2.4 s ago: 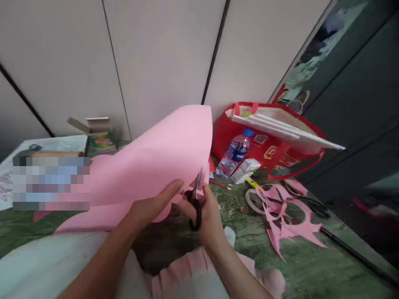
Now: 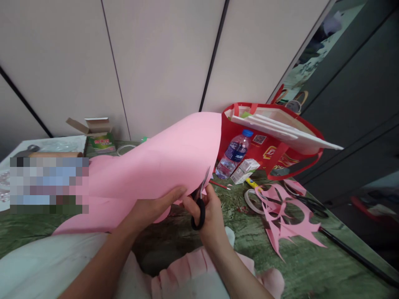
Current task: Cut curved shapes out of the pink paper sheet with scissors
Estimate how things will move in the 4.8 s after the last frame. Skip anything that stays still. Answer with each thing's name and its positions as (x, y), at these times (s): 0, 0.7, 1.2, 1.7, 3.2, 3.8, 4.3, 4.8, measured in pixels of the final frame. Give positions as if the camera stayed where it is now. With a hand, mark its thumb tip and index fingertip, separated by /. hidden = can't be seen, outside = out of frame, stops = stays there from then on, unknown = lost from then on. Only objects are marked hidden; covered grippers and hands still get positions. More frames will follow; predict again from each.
left hand: (185, 184)/(181, 186) (183, 183)/(179, 180) (181, 183)/(176, 177) (180, 182)/(176, 174) (184, 184)/(179, 174) (182, 183)/(178, 173) (181, 182)/(177, 169) (180, 180)/(177, 169)

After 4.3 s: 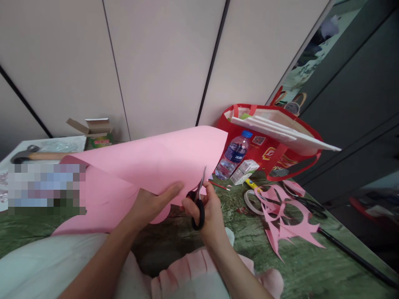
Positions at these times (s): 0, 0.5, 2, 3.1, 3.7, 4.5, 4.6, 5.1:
large pink paper sheet: (163, 161) (163, 159) (166, 159) (168, 159) (168, 156) (167, 155) (167, 155) (171, 157)
left hand: (181, 182)/(178, 169) (180, 180)/(177, 170) (180, 182)/(180, 174) (180, 181)/(179, 176) (176, 178)/(176, 174) (179, 178)/(176, 196) (180, 179)/(174, 199) (180, 182)/(170, 199)

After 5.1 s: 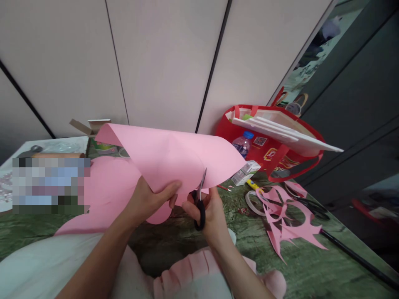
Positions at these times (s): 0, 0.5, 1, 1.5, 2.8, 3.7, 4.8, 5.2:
large pink paper sheet: (173, 158) (173, 158) (173, 157) (174, 157) (168, 149) (171, 158) (177, 164) (178, 162)
black-handled scissors: (199, 198) (198, 199) (198, 199) (198, 199) (191, 200) (190, 200) (192, 199) (196, 197)
left hand: (182, 183)/(173, 199) (180, 182)/(171, 199) (179, 181)/(171, 197) (177, 181)/(169, 193) (177, 174)/(173, 178) (174, 178)/(172, 183) (175, 181)/(173, 182) (178, 181)/(174, 167)
right hand: (177, 204)/(198, 186) (177, 205)/(198, 186) (177, 203)/(196, 178) (178, 200)/(194, 176) (179, 203)/(175, 195) (185, 208)/(177, 176) (178, 207)/(179, 206) (183, 202)/(183, 201)

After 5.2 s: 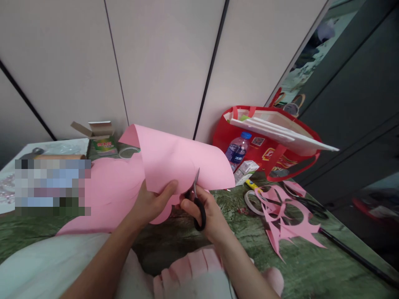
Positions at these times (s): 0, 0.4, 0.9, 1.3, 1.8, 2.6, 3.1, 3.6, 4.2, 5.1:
left hand: (177, 181)/(172, 168) (177, 181)/(171, 166) (178, 182)/(173, 173) (178, 183)/(175, 175) (178, 184)/(175, 177) (178, 179)/(174, 174) (178, 183)/(167, 175) (178, 182)/(169, 177) (176, 177)/(173, 175) (178, 180)/(172, 178)

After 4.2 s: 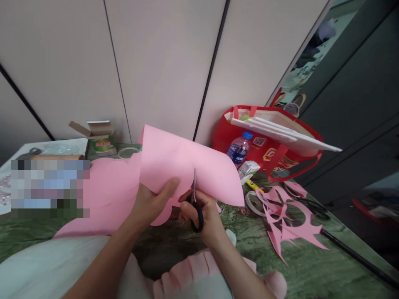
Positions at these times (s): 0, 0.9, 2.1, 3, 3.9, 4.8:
large pink paper sheet: (182, 166) (170, 164) hidden (182, 167) stops

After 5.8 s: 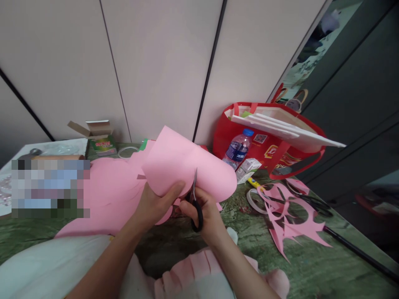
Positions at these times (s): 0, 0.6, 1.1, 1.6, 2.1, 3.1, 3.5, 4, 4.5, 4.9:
left hand: (182, 182)/(181, 177) (181, 181)/(177, 187) (179, 181)/(173, 190) (181, 182)/(177, 178) (181, 182)/(178, 180) (178, 179)/(173, 184) (182, 182)/(179, 174) (182, 184)/(177, 182) (182, 184)/(177, 189) (181, 184)/(176, 187)

